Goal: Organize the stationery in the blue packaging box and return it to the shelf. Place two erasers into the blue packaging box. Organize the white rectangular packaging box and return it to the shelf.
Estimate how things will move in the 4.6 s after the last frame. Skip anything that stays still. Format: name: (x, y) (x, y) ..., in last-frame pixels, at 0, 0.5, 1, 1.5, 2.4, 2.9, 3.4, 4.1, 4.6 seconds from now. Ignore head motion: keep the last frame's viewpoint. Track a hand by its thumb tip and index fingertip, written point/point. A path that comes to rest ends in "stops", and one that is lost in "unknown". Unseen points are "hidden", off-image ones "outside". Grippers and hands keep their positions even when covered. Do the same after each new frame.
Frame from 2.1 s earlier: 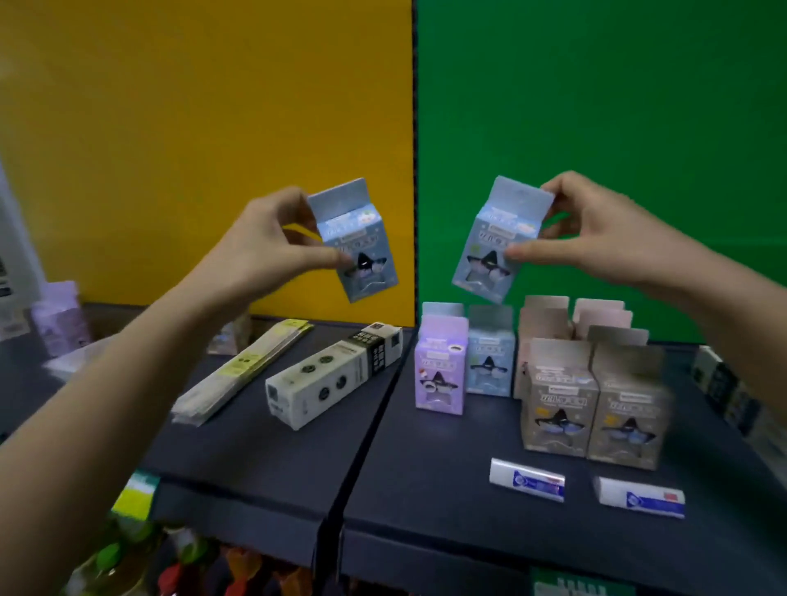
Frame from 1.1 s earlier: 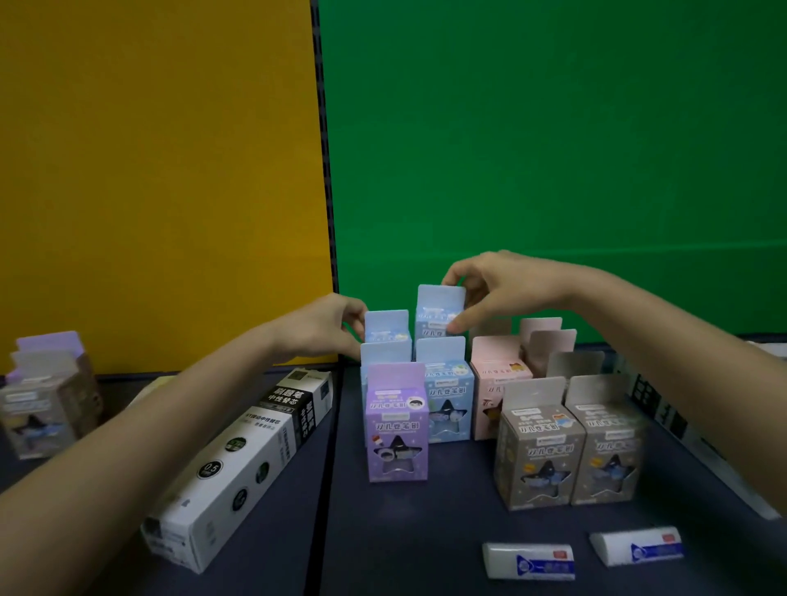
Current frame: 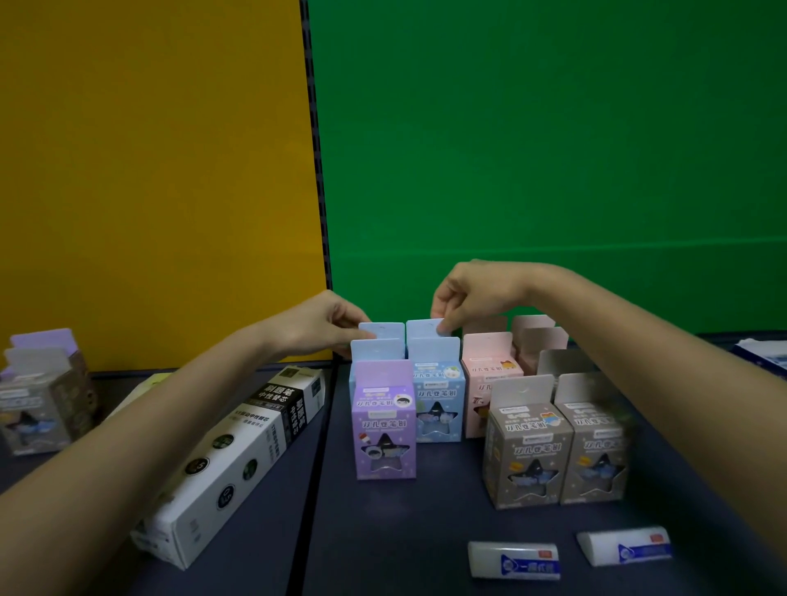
white eraser with blue label: (514, 560) (514, 560) (514, 560) (518, 552) outside outside outside outside outside
white eraser with blue label: (625, 546) (625, 546) (625, 546) (636, 548) outside outside outside outside outside
left hand: (376, 334)/(388, 341) (371, 323)/(377, 320) (536, 516)/(515, 500) outside/(526, 544) outside outside outside outside outside/(698, 510)
right hand: (436, 331)/(433, 328) (451, 286)/(438, 275) (674, 508)/(634, 484) (649, 572)/(618, 538) outside outside outside outside (692, 418)/(688, 369)

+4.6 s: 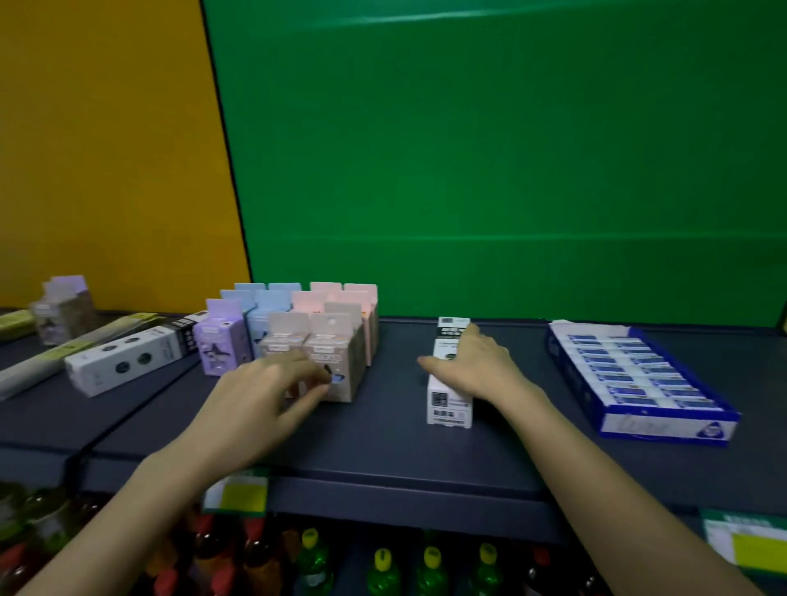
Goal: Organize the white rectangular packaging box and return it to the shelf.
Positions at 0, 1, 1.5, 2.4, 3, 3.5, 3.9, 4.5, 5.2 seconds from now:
long white pen refill box: (135, 354) (144, 347) (95, 321) outside outside outside outside outside outside
long white pen refill box: (450, 371) (345, 284) (195, 303) outside outside outside outside outside outside
left hand: (330, 384)/(332, 386) (163, 339)/(135, 329) (117, 329)/(85, 310) outside outside outside outside outside outside
right hand: (417, 355)/(464, 331) (320, 307)/(358, 282) (160, 327)/(210, 292) outside outside outside outside outside outside

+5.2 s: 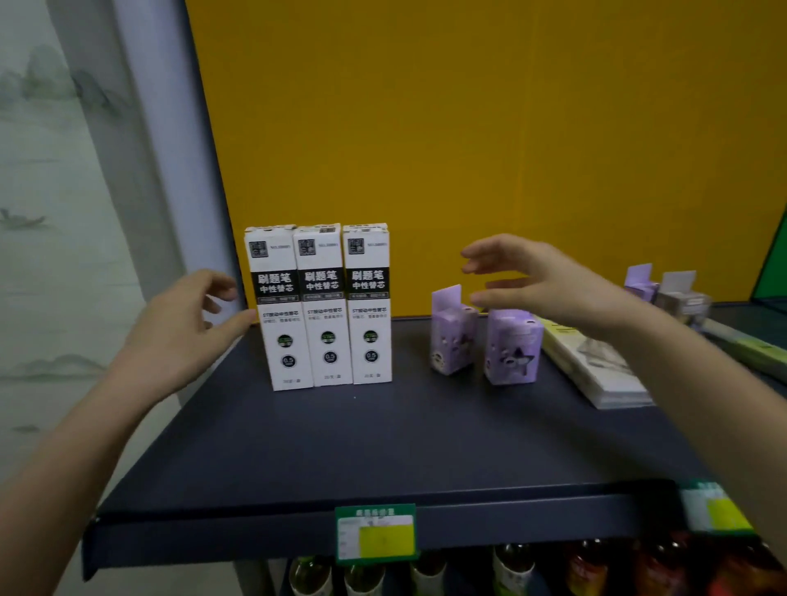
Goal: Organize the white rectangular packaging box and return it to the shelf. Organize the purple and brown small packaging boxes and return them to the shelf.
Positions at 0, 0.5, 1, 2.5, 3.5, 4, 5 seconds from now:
small purple box: (451, 332) (451, 332) (467, 324) outside outside outside outside
small purple box: (513, 344) (512, 342) (520, 343) outside outside outside outside
left hand: (257, 313)/(243, 285) (473, 315)/(443, 261) (479, 328)/(449, 295) outside outside outside outside
right hand: (468, 297)/(458, 253) (523, 345)/(502, 294) (525, 347)/(514, 310) outside outside outside outside

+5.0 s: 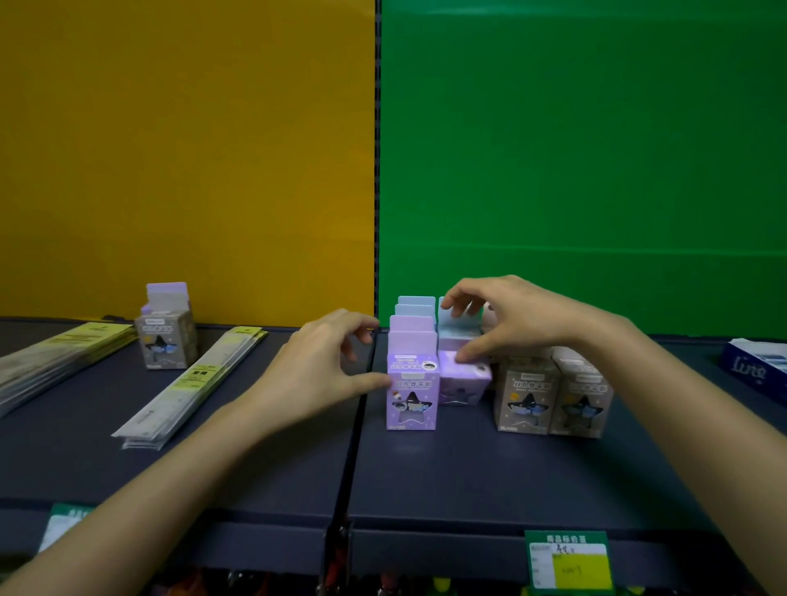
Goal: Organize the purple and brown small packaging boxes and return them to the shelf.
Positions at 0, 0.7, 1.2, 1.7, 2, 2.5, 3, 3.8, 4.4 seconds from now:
small purple box: (464, 370) (466, 350) stops
small purple box: (167, 296) (167, 296) (167, 296) (167, 296) (160, 319) (140, 253) (335, 315) (490, 385) (476, 387)
small brown box: (166, 334) (166, 334) (166, 334) (163, 331) (149, 317) (189, 237) (459, 286) (608, 277) (553, 276)
left hand: (398, 376)/(385, 318) (272, 354)/(277, 339) (104, 276)/(117, 271) (151, 315)/(159, 270) (155, 329)/(180, 307) (133, 264)/(152, 236) (325, 337)/(324, 285) (492, 395)/(475, 348) (480, 397)/(457, 345)
right hand: (453, 357)/(440, 307) (451, 333)/(446, 307) (222, 291)/(223, 274) (147, 336)/(175, 292) (138, 322)/(163, 293) (194, 249)/(232, 216) (471, 308)/(507, 251) (607, 286)/(619, 246) (545, 284)/(548, 252)

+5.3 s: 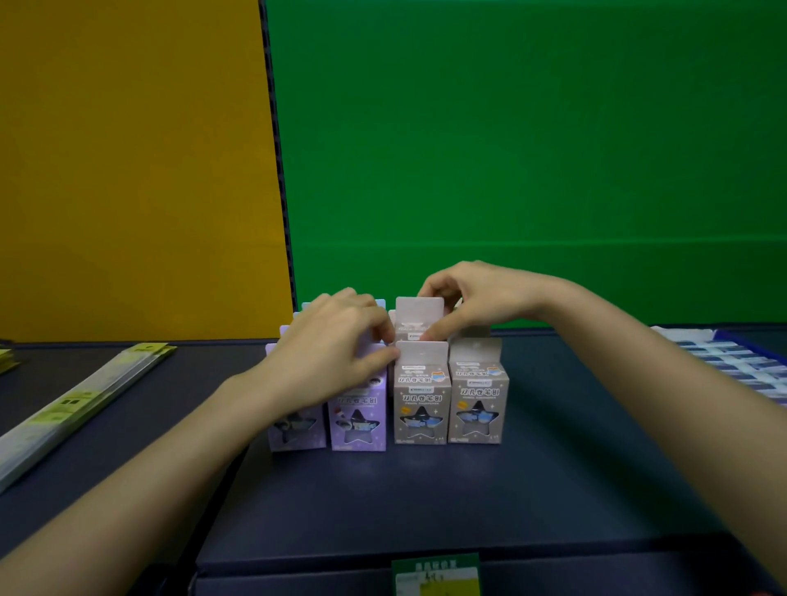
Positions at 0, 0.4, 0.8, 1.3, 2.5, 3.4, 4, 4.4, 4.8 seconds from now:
left hand: (404, 346)/(390, 340) (417, 349)/(401, 342) (412, 345)/(407, 354) (416, 343)/(406, 354) (407, 300)/(403, 306) (405, 315)/(404, 310) (312, 307)/(310, 309) (290, 361)/(294, 359) (291, 363)/(295, 359)
right hand: (419, 338)/(416, 317) (425, 336)/(414, 324) (482, 356)/(481, 349) (481, 357)/(480, 356) (474, 306)/(476, 305) (472, 316)/(471, 315) (394, 312)/(388, 312) (356, 353)/(355, 352) (347, 354)/(351, 353)

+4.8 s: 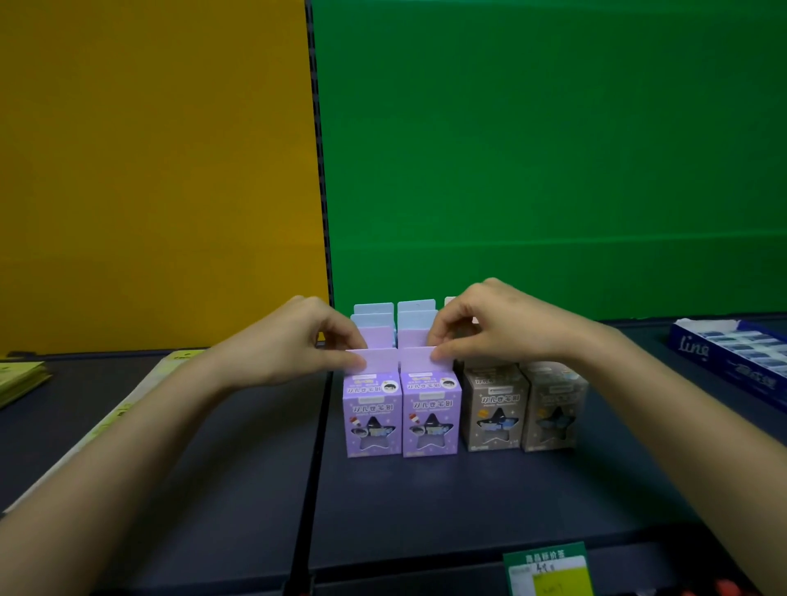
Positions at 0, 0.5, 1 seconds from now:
left hand: (375, 364)/(373, 360) (363, 335)/(359, 335) (368, 335)/(365, 333)
right hand: (427, 354)/(428, 353) (427, 335)/(423, 328) (430, 333)/(427, 327)

